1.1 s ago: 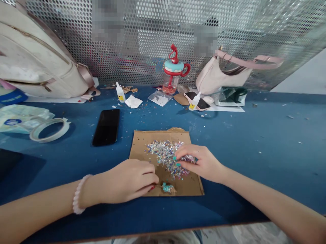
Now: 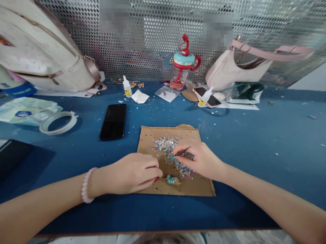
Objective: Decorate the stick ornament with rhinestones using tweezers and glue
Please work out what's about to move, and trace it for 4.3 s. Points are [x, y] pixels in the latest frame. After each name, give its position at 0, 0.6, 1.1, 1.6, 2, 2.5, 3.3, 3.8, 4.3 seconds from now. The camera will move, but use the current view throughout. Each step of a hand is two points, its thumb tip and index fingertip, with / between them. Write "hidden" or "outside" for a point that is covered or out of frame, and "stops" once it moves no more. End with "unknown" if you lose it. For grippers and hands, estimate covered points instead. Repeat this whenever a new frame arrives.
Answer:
metal tweezers: [180, 152] [182, 154] [182, 153] [184, 152] [182, 153] [183, 153] [205, 117] [204, 118] [201, 125]
left hand: [156, 178]/[159, 178] [153, 175]/[157, 177] [153, 175]/[155, 177] [154, 172]/[154, 174] [154, 169]/[156, 168] stops
right hand: [175, 155]/[174, 158] [175, 156]/[175, 159] [176, 155]/[173, 157] [177, 154]/[175, 156] [175, 156]/[174, 157] [176, 155]/[174, 158] [197, 121]/[197, 120] [196, 121]/[198, 119] [193, 130]/[193, 128]

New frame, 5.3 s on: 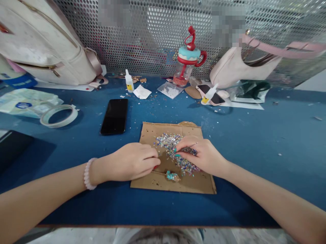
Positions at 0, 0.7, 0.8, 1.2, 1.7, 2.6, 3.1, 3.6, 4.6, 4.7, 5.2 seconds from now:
metal tweezers: [185, 148] [185, 148] [185, 149] [188, 151] [186, 153] [185, 160] [187, 161] [187, 159] [187, 166] stops
right hand: [178, 152]/[177, 153] [178, 151]/[177, 153] [179, 151]/[177, 153] [180, 155]/[180, 157] [180, 158]/[180, 162] [179, 162]/[181, 167] [180, 162]/[180, 168] [179, 162]/[179, 166] [178, 168]/[179, 171] stops

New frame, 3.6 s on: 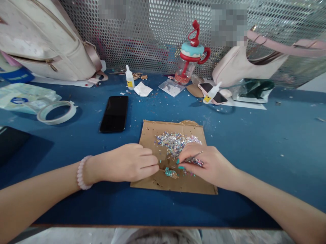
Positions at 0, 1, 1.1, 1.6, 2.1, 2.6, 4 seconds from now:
metal tweezers: [188, 159] [188, 166] [188, 166] [187, 166] [187, 166] [187, 165] [187, 164]
right hand: [180, 162]/[180, 166] [179, 168]/[180, 171] [179, 167]/[181, 171] [179, 168]/[180, 172] [178, 168]/[179, 173] [178, 166]/[179, 171] [178, 166]/[179, 170]

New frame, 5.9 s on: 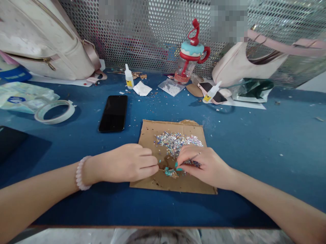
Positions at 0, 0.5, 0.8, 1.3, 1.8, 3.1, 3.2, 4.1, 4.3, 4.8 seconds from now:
metal tweezers: [187, 161] [188, 157] [187, 157] [204, 130] [206, 122] stops
stick ornament with turquoise head: [168, 172] [168, 172] [166, 174] [166, 174] [166, 174] [168, 181] stops
white glue bottle with yellow label: [211, 93] [211, 93] [211, 93] [211, 93] [211, 93] [194, 162] [192, 163] [191, 165] [192, 165] [198, 165]
right hand: [178, 164]/[179, 169] [180, 159]/[179, 163] [179, 159]/[179, 163] [201, 133]/[197, 133] [213, 109]/[211, 104] [193, 160]/[195, 152] [190, 161]/[194, 154] [190, 162]/[194, 159] [190, 161]/[195, 159] [202, 158]/[195, 152]

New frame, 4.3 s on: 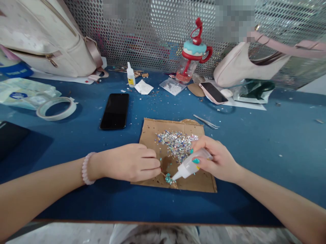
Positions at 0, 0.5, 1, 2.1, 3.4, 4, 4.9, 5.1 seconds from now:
white glue bottle with yellow label: [193, 163] [199, 163] [198, 160] [198, 160] [191, 163] [191, 163] [196, 159] [197, 159]
right hand: [191, 159]/[196, 158] [203, 156]/[196, 151] [192, 164]/[197, 153] [196, 159]/[196, 150] [191, 161]/[188, 158] [192, 161]/[190, 160] [195, 154]/[192, 151] [190, 164]/[193, 153]

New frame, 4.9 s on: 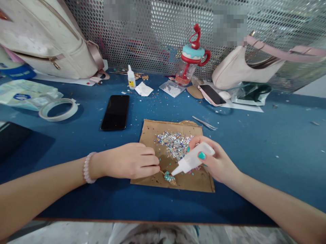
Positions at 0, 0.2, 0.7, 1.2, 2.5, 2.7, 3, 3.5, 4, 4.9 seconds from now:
white glue bottle with yellow label: [194, 159] [195, 159] [193, 160] [194, 160] [191, 155] [192, 155] [194, 147] [190, 159] [194, 163] [194, 166]
left hand: [152, 168]/[158, 169] [152, 167]/[159, 168] [153, 167]/[159, 168] [153, 167]/[159, 168] [153, 167]/[158, 167] [152, 165]/[157, 165] [151, 181]/[157, 169] [146, 194]/[160, 172] [150, 180]/[159, 169] [152, 178]/[160, 170]
right hand: [193, 154]/[190, 152] [188, 164]/[191, 153] [186, 159]/[188, 156] [188, 161]/[188, 157] [187, 155]/[185, 149] [189, 157]/[185, 150] [198, 151]/[189, 141] [190, 166]/[186, 152] [196, 168]/[192, 160] [195, 170]/[190, 162]

